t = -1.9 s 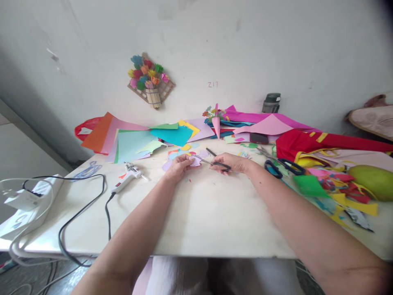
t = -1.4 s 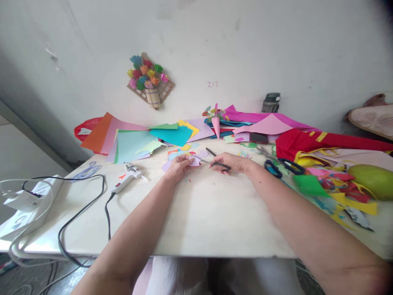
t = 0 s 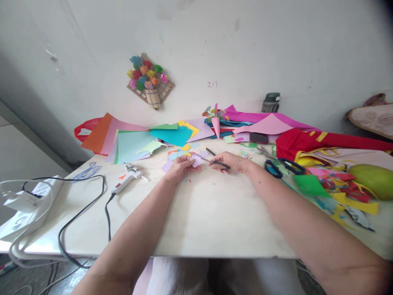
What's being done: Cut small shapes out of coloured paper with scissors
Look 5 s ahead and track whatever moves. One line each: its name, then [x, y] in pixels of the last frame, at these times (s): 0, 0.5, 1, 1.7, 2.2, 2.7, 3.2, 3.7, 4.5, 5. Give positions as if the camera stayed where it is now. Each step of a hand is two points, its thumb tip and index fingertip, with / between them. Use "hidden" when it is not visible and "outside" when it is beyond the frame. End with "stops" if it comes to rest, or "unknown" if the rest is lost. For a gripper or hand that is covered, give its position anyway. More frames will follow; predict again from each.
black-handled scissors: [212, 162] [212, 163] [211, 163] [211, 163] [211, 164] [211, 163] [210, 163] [210, 163] [209, 160] [210, 151]
small lilac paper piece: [196, 161] [196, 163] [196, 163] [197, 163] [197, 164] [197, 163] [197, 164] [198, 163] [198, 161] [203, 166]
left hand: [196, 160]/[194, 162] [197, 160]/[196, 163] [197, 160]/[194, 162] [197, 161]/[194, 162] [197, 161]/[194, 161] [197, 161]/[195, 162] [197, 161]/[195, 163] [198, 161]/[195, 162] [197, 159]/[193, 160] [203, 165]/[199, 166]
right hand: [210, 169]/[210, 169] [209, 170]/[209, 171] [208, 170]/[207, 170] [208, 169]/[207, 170] [208, 169]/[206, 170] [207, 169]/[207, 170] [207, 170]/[206, 170] [206, 170]/[206, 170] [203, 169]/[206, 166] [207, 162]/[207, 154]

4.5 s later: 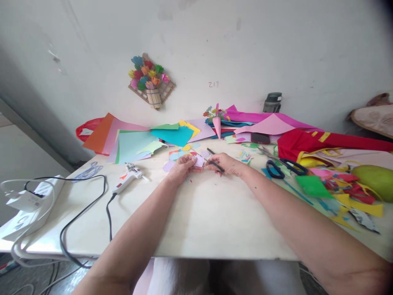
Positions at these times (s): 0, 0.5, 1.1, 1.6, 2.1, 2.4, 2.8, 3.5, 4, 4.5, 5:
black-handled scissors: [210, 161] [212, 151] [211, 152] [212, 154] [211, 153] [214, 157] [213, 162] stops
left hand: [198, 160]/[195, 161] [204, 166]/[200, 166] [203, 163]/[200, 163] [204, 164]/[199, 165] [199, 159]/[195, 160] [197, 158]/[193, 160] stops
right hand: [204, 169]/[207, 167] [209, 162]/[209, 155] [207, 161]/[207, 153] [207, 162]/[208, 154] [207, 163]/[208, 158] [208, 162]/[215, 164] [209, 167]/[216, 169] [208, 171]/[215, 171] stops

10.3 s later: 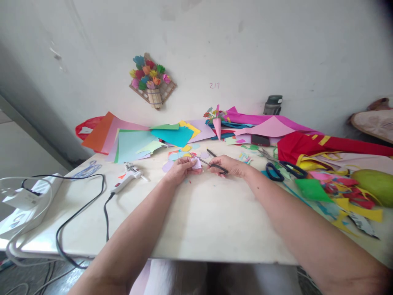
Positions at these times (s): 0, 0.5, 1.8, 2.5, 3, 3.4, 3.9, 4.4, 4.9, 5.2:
black-handled scissors: [210, 165] [209, 165] [210, 162] [209, 157] [211, 154] [211, 155] [210, 153] [213, 161] [212, 164] [212, 165]
small lilac paper piece: [196, 163] [197, 164] [200, 165] [202, 167] [202, 163] [204, 166] [201, 159] [195, 160] stops
left hand: [197, 161]/[195, 163] [197, 161]/[197, 164] [200, 164]/[198, 166] [204, 169]/[200, 167] [200, 164]/[197, 164] [204, 166]/[200, 167] [199, 161]/[196, 163] [196, 161]/[195, 163] stops
right hand: [207, 171]/[208, 171] [206, 171]/[208, 172] [206, 171]/[209, 168] [206, 168]/[204, 159] [209, 166]/[208, 158] [207, 166]/[206, 157] [205, 163]/[207, 156] [210, 165]/[216, 168] [209, 170]/[215, 172] [208, 170]/[216, 172]

